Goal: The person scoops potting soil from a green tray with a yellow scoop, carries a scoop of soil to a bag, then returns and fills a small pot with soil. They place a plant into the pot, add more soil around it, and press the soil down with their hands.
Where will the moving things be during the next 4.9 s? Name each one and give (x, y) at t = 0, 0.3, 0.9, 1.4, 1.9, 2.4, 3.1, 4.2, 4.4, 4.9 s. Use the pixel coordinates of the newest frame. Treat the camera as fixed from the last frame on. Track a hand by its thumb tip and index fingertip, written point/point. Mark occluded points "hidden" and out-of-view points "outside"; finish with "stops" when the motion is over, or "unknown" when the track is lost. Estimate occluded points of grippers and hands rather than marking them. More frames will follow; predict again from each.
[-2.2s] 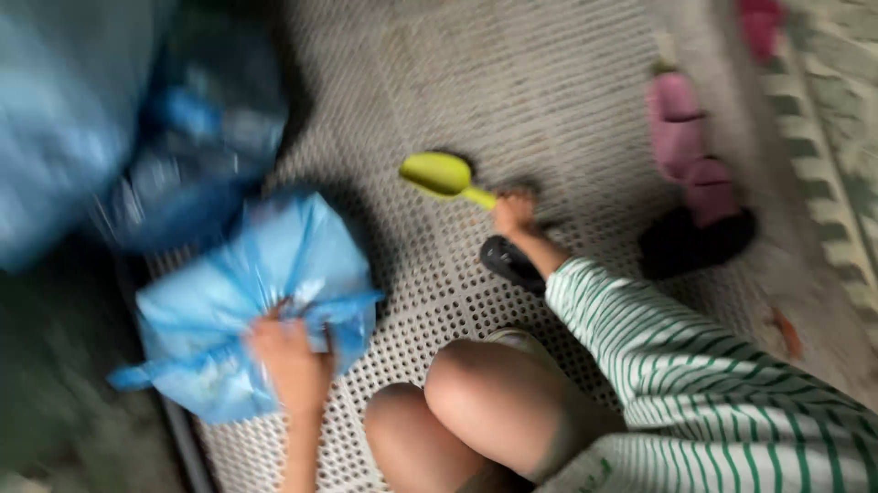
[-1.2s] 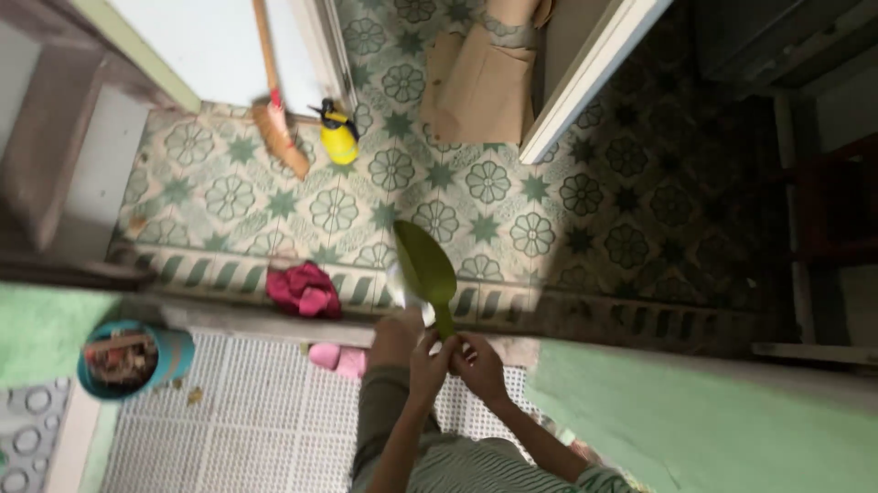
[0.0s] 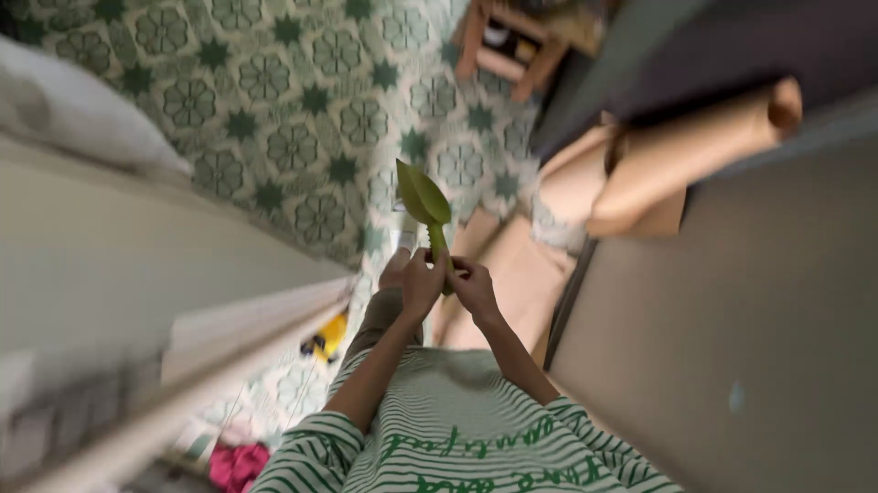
yellow-green plastic scoop: (428, 205) (399, 51) outside outside outside outside outside outside outside outside
left hand: (446, 246)/(438, 252) (422, 91)/(413, 107) outside outside outside outside outside outside outside outside
right hand: (438, 256)/(435, 255) (412, 98)/(411, 105) outside outside outside outside outside outside outside outside

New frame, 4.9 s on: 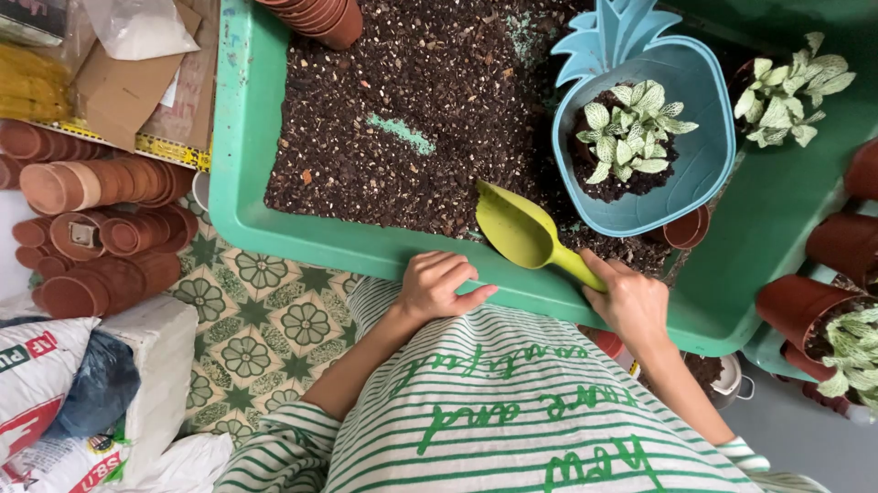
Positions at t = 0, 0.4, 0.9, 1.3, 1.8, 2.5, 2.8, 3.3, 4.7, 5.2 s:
yellow-green plastic scoop: (527, 234) (434, 194) (522, 167) (452, 183) (411, 167) (458, 175) (484, 186) (491, 212) (497, 172) (503, 180)
left hand: (494, 283)/(466, 282) (494, 285)/(465, 281) (496, 287)/(469, 283) (496, 282)/(466, 279) (493, 282)/(466, 280) (486, 282)/(462, 280) (481, 288)/(457, 284) (481, 294)/(459, 291) (499, 257)/(493, 241) unknown
right hand: (587, 289)/(585, 251) (495, 246)/(499, 206) (552, 228)/(567, 205) (492, 223)/(504, 200) (450, 199)/(455, 188) (510, 214)/(510, 199) (535, 234)/(534, 217) (540, 256)/(541, 246) (483, 178)/(499, 178) unknown

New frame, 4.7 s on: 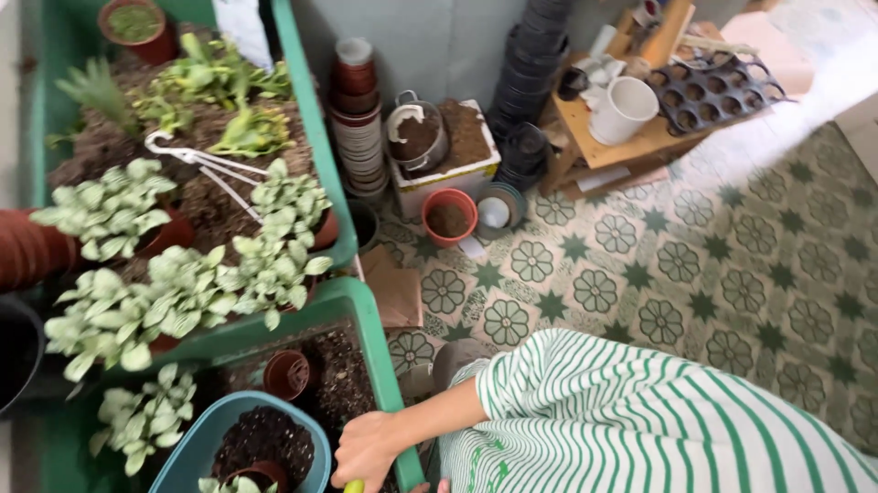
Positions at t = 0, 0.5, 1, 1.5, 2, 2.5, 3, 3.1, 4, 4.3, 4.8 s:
yellow-green plastic scoop: (354, 486) (357, 477) (360, 468) outside outside outside (353, 476) (355, 408) (310, 398) (301, 410) (296, 408)

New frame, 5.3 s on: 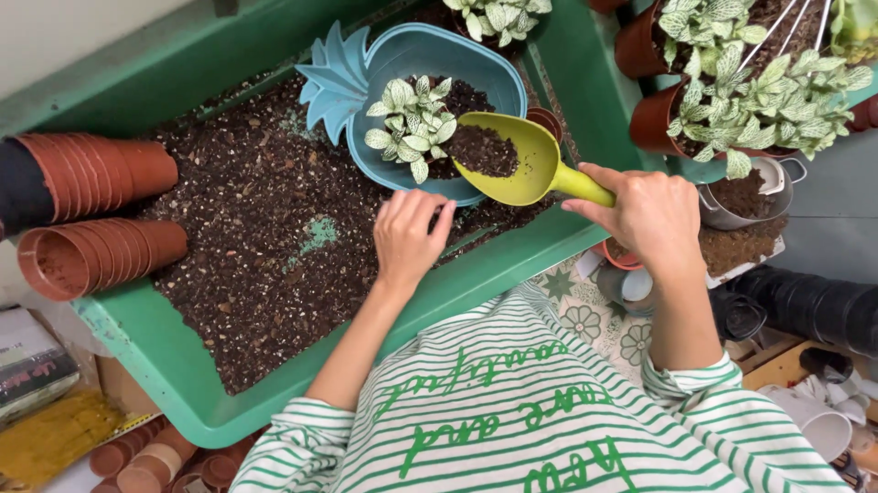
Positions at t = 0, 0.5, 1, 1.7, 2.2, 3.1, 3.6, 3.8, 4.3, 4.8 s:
yellow-green plastic scoop: (514, 162) (519, 133) (534, 141) (549, 173) (543, 180) (543, 168) (538, 174) (539, 170) (502, 160) (499, 165)
small potted plant with white-veined leaves: (413, 125) (413, 125) (413, 125) (406, 123) (403, 141) (405, 115) stops
left hand: (451, 204)/(441, 204) (452, 225)/(446, 227) (375, 134)/(366, 132) (412, 75)/(422, 77) (399, 98)/(414, 99) (375, 147)/(363, 132) (388, 140)/(382, 129) (442, 166)/(441, 157) (417, 125)/(416, 121) (414, 142)/(423, 142)
right hand: (566, 210)/(587, 165) (571, 181)/(590, 132) (579, 200)/(605, 159) (581, 239)/(608, 210) (575, 243)/(601, 215) (586, 227)/(606, 198) (581, 232)/(605, 201) (580, 226)/(606, 195) (547, 213)/(566, 170) (544, 215)/(560, 172)

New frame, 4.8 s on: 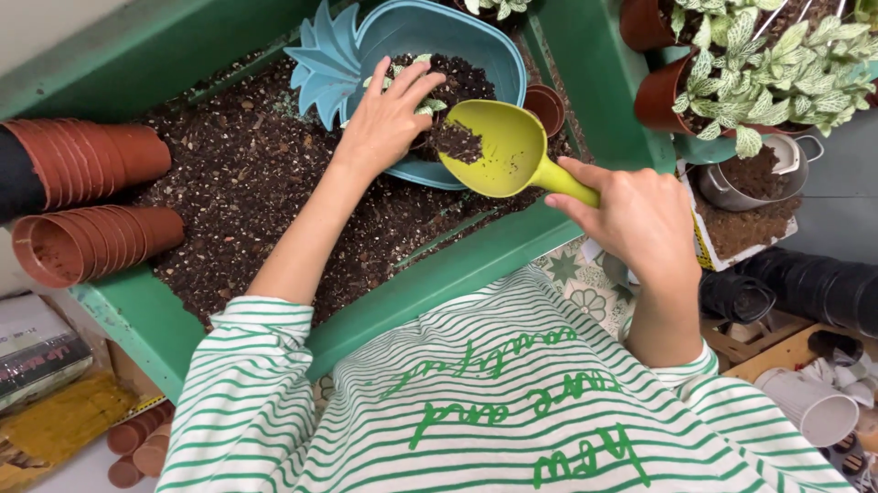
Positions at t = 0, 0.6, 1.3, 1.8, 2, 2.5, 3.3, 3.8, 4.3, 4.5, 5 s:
yellow-green plastic scoop: (502, 151) (509, 163) (498, 160) (472, 219) (453, 208) (362, 231) (371, 204) (383, 185) (318, 178) (324, 169) (355, 147)
left hand: (415, 127)/(425, 126) (406, 125)/(404, 128) (345, 243)/(326, 228) (371, 292)/(360, 293) (375, 301)/(369, 305) (370, 306)/(366, 305) (391, 301)/(384, 294) stops
right hand: (548, 202)/(565, 157) (556, 214)/(572, 173) (553, 206)/(571, 166) (545, 237)/(550, 206) (516, 225)/(517, 194) (438, 246)/(428, 216) (447, 228)/(429, 204) (443, 211)/(437, 179) (371, 199)/(366, 174) (386, 193)/(380, 167) (424, 181)/(415, 153)

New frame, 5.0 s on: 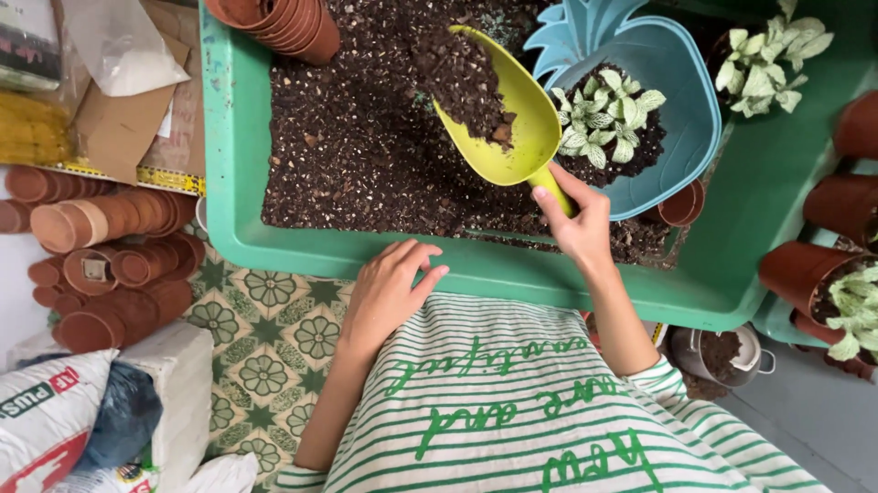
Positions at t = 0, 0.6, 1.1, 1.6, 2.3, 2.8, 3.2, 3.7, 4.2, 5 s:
yellow-green plastic scoop: (503, 118) (491, 146) (483, 168) (523, 147) (522, 195) (613, 260) (600, 254) (602, 223) (610, 235) (659, 255)
small brown bark chunk: (502, 133) (495, 153) (356, 226) (223, 295) hidden hidden hidden hidden hidden hidden
left hand: (443, 269)/(437, 256) (462, 215)/(454, 205) (469, 192)/(461, 179) (239, 289)/(222, 292) (230, 258)/(216, 257) (543, 166)/(561, 137) (545, 137)/(559, 124) (568, 122)/(575, 114) (565, 131)/(571, 118) (635, 143)/(628, 116)
right hand: (537, 192)/(545, 163) (532, 212)/(542, 183) (523, 226)/(531, 197) (562, 208)/(565, 187) (564, 246)/(568, 231) (629, 323)/(642, 315) (607, 312)/(617, 310) (599, 281)/(616, 280) (612, 292)/(626, 284) (662, 312)/(673, 304)

